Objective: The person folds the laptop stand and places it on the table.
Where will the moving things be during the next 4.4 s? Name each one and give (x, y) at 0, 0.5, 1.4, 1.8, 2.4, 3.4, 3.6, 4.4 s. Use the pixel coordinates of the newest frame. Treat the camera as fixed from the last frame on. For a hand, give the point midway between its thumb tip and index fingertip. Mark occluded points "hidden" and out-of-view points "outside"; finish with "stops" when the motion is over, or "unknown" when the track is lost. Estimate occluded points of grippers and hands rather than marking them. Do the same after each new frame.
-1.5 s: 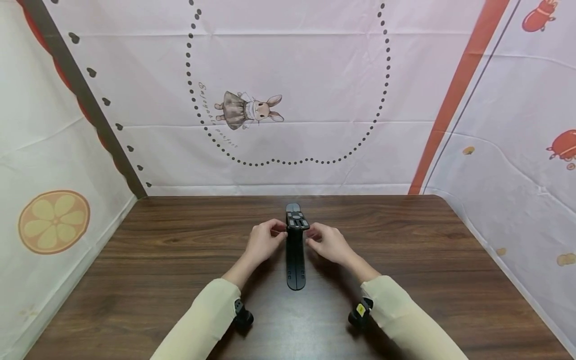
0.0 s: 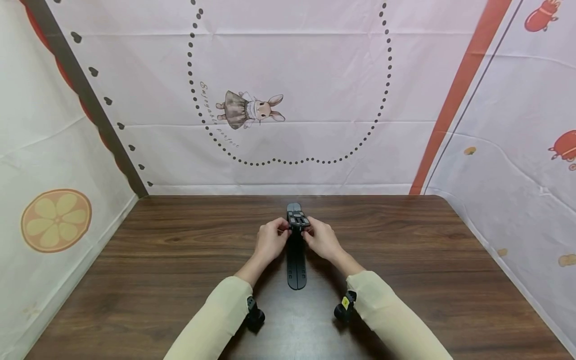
left hand: (286, 229) (287, 227) (288, 223) (287, 221) (287, 217) (285, 216) (285, 217) (286, 220)
right hand: (299, 232) (300, 230) (301, 224) (301, 222) (301, 219) (301, 216) (301, 217) (299, 222)

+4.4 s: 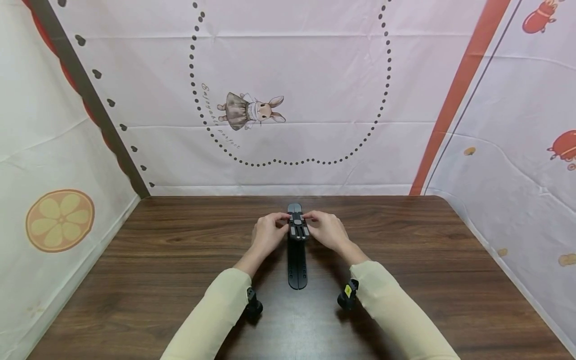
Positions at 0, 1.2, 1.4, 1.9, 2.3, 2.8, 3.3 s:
left hand: (287, 220) (286, 232) (286, 233) (286, 234) (286, 235) stops
right hand: (300, 222) (300, 233) (300, 234) stops

